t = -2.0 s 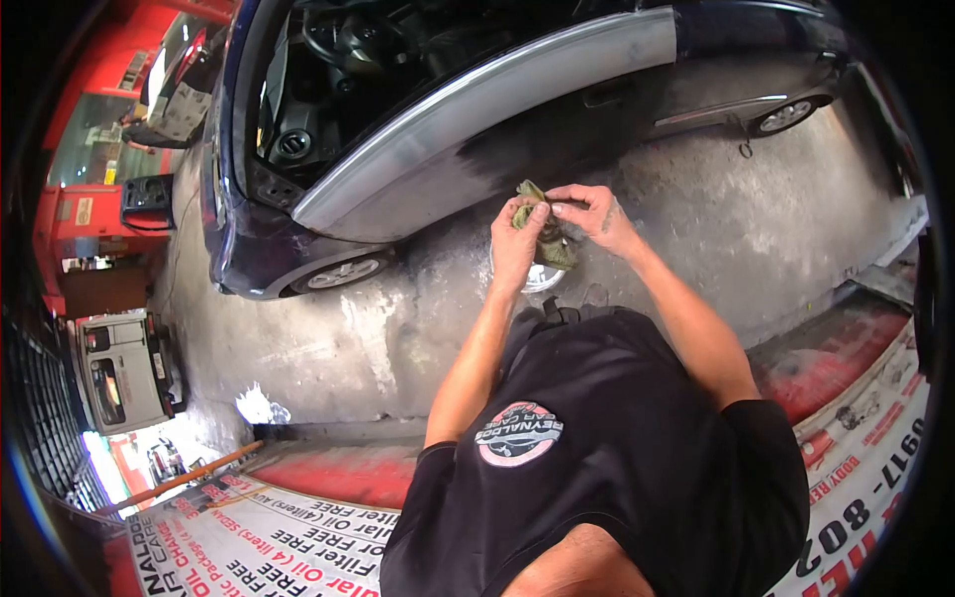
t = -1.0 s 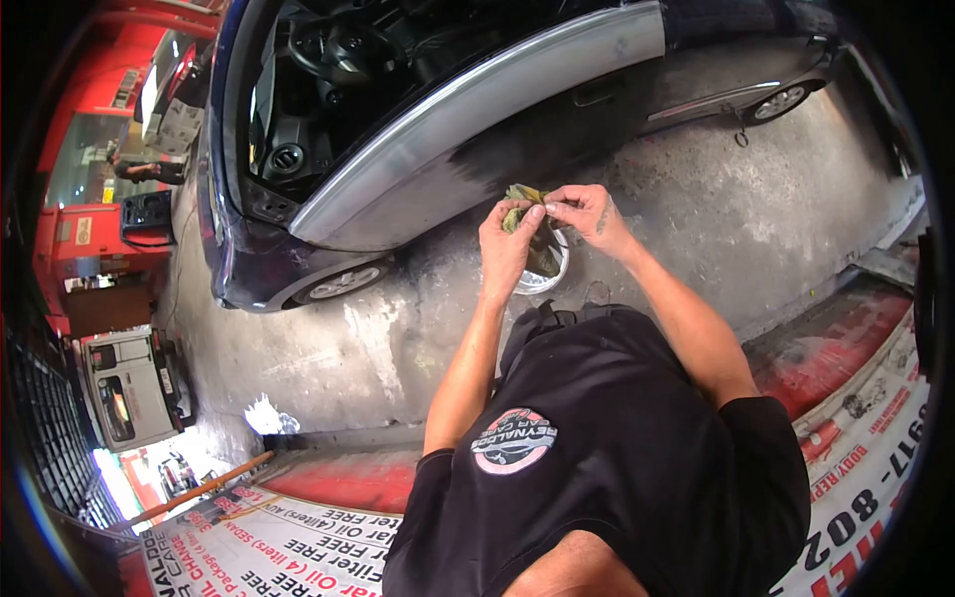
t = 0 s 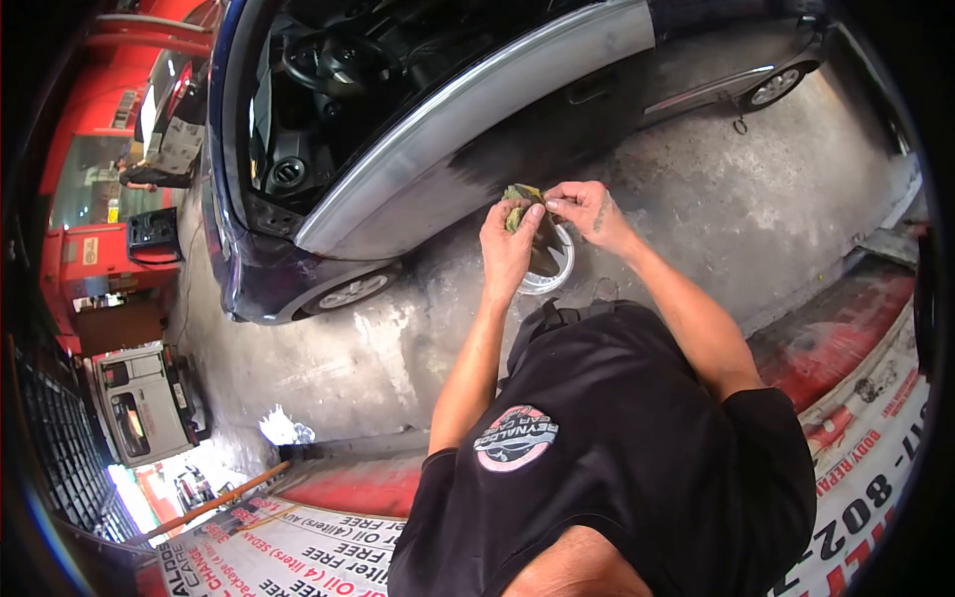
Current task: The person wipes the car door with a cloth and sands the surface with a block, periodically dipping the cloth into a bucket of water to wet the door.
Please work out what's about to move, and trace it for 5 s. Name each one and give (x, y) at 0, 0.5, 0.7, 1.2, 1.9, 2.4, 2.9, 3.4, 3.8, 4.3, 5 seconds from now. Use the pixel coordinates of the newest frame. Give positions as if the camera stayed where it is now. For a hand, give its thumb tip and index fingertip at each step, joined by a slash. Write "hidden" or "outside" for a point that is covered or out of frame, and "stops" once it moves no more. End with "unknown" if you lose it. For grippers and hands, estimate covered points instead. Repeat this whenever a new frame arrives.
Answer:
green cloth: (530, 227) (537, 247) (535, 248) (523, 266) (522, 265) (524, 254) (520, 258) (508, 269) (519, 264) (526, 268) (520, 257)
left hand: (537, 207)/(530, 205) (522, 214)/(525, 213) (518, 213)/(521, 213) (505, 226)/(507, 226) (505, 221)/(507, 229) (514, 216)/(516, 220) (511, 220)/(507, 224) (508, 224)/(505, 228) (513, 224)/(511, 230) (508, 228)/(501, 204) (525, 229)/(505, 205)
right hand: (550, 203)/(545, 202) (574, 182)/(566, 167) (565, 187)/(566, 157) (569, 193)/(575, 176) (566, 189)/(555, 169) (539, 226)/(519, 188) (541, 191)/(539, 167) (559, 182)/(560, 169) (539, 207)/(530, 201) (551, 217)/(535, 205) (554, 210)/(532, 195)

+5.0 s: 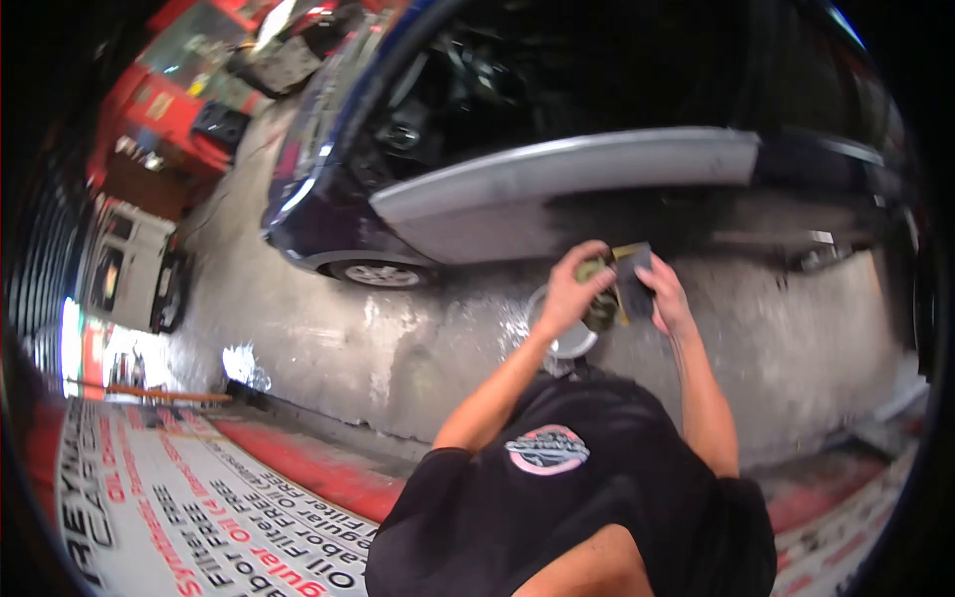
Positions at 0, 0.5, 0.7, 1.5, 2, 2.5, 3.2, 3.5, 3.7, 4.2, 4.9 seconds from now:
green cloth: (597, 296) (598, 303) (604, 304) (581, 302) (584, 305) (593, 302) (594, 312) (600, 316) (606, 312) (614, 310) (620, 308)
folded black and yellow sandpaper with block: (634, 279) (628, 282) (628, 277) (623, 267) (610, 269) (616, 272) (617, 280) (625, 279) (628, 276) (618, 292) (613, 288)
left hand: (612, 275)/(602, 250) (610, 272)/(601, 256) (608, 270)/(606, 259) (578, 263)/(581, 257) (579, 266)/(584, 256) (589, 276)/(596, 261) (587, 281)/(592, 269) (600, 286)/(606, 275) (601, 282)/(608, 272) (618, 303)/(615, 276) (522, 407)/(517, 414)
right hand: (640, 270)/(625, 253) (635, 272)/(622, 259) (633, 271)/(625, 252) (656, 264)/(644, 253) (629, 264)/(630, 257) (623, 268)/(619, 261) (627, 290)/(627, 270) (638, 284)/(638, 260) (643, 287)/(638, 264) (622, 302)/(607, 299) (634, 293)/(613, 289)

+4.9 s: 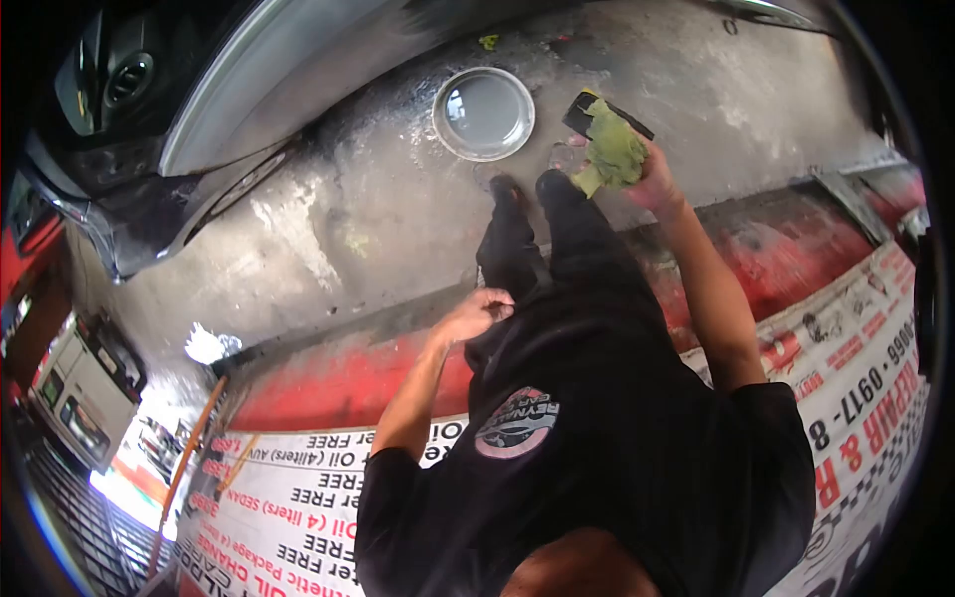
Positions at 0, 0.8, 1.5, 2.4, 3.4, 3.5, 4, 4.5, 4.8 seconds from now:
green cloth: (612, 148) (564, 112) (491, 119) hidden hidden hidden hidden hidden hidden
folded black and yellow sandpaper with block: (591, 115) (562, 85) (479, 111) hidden (549, 85) (576, 79) (615, 47) (622, 43) (643, 46)
black and gray car door: (313, 52) (313, 52) (313, 52) outside (456, 16) (445, 10) outside outside outside
left hand: (515, 308)/(510, 312) (598, 277)/(609, 276) (447, 117)/(434, 102) outside outside outside unknown
right hand: (631, 123)/(590, 115) (574, 96)/(557, 101) (481, 111)/(482, 109) (489, 109)/(485, 107) (554, 93)/(553, 80) (582, 87)/(582, 77) (614, 45)/(623, 45) (619, 42)/(629, 41) (636, 44)/(644, 43)

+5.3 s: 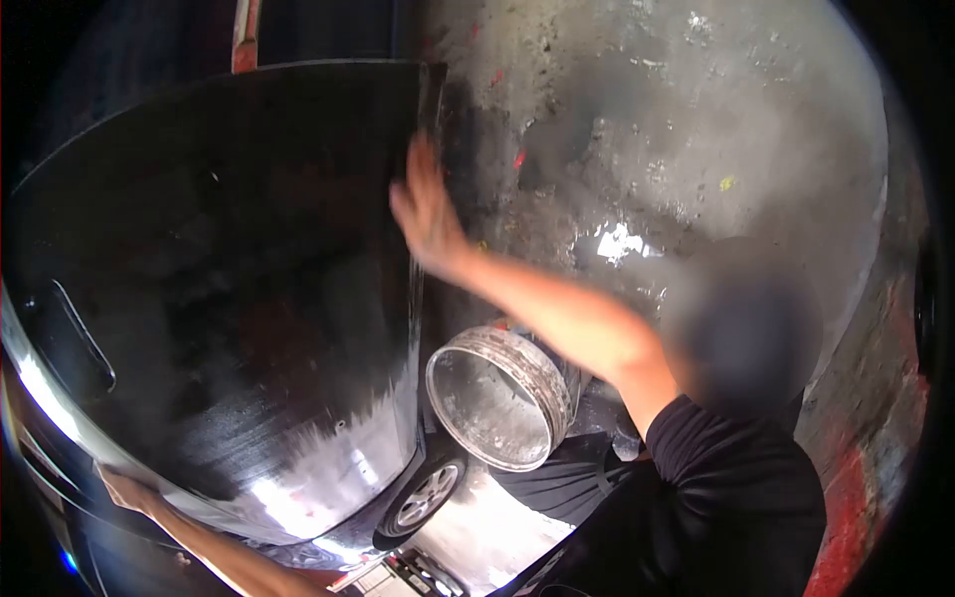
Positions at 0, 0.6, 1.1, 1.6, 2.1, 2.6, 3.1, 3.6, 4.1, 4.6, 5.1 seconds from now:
folded black and yellow sandpaper with block: (416, 161) (414, 71) (417, 141) (427, 176) (434, 71) (417, 162) (440, 86) (425, 120) (430, 156) (443, 73) (432, 146)
right hand: (392, 189)/(417, 141) (386, 93)/(425, 51) (393, 167)/(420, 120) (405, 208)/(424, 159) (418, 99)/(448, 64) (398, 190)/(416, 140) (416, 106)/(437, 67) (410, 143)/(429, 101) (409, 183)/(427, 139) (424, 83)/(452, 55) (408, 175)/(435, 130)

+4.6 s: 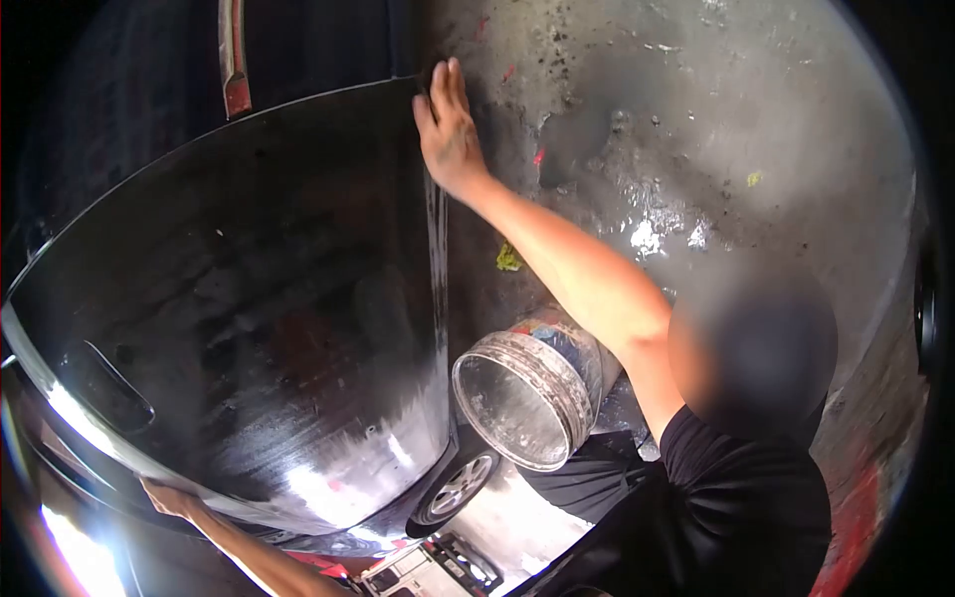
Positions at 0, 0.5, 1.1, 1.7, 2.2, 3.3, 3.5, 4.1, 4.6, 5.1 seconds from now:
folded black and yellow sandpaper with block: (437, 87) (436, 162) (441, 128) (439, 186) (442, 146) (432, 208) (426, 202) (431, 177) (426, 192) (432, 262)
right hand: (418, 100)/(446, 65) (414, 194)/(438, 145) (418, 159)/(439, 112) (423, 211)/(433, 162) (420, 182)/(437, 135) (412, 231)/(429, 184) (406, 229)/(425, 183) (409, 202)/(432, 158) (408, 212)/(432, 170) (412, 271)/(431, 231)

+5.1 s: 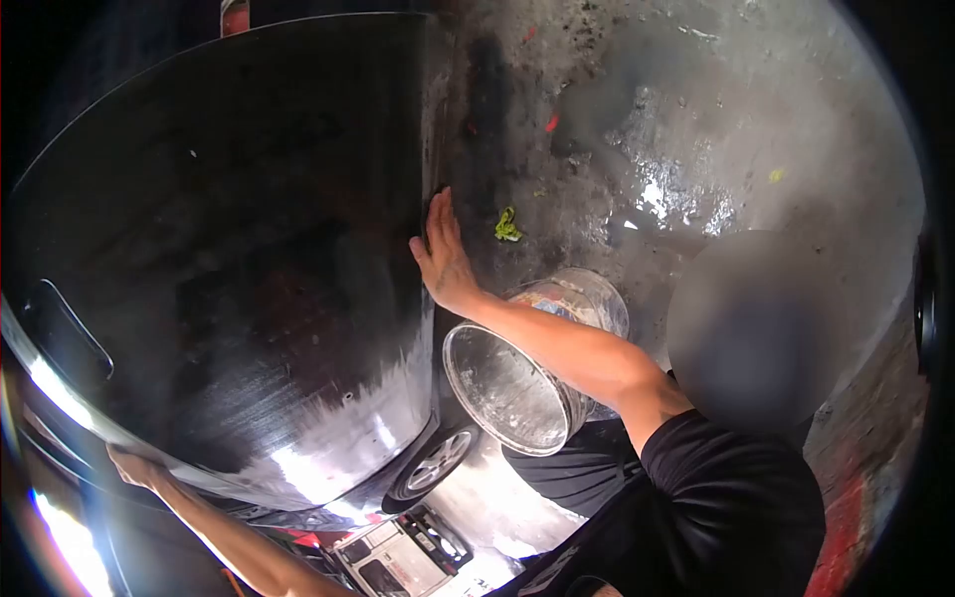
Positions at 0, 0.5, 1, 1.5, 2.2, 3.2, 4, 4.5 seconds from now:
folded black and yellow sandpaper with block: (434, 218) (442, 129) (431, 168) (443, 187) (437, 218) (448, 44) (458, 24) (441, 71)
right hand: (412, 225)/(436, 185) (414, 158)/(438, 108) (415, 193)/(422, 147) (446, 220)/(430, 175) (424, 236)/(432, 188) (424, 76)/(451, 34) (436, 30)/(452, 0) (412, 100)/(443, 48)

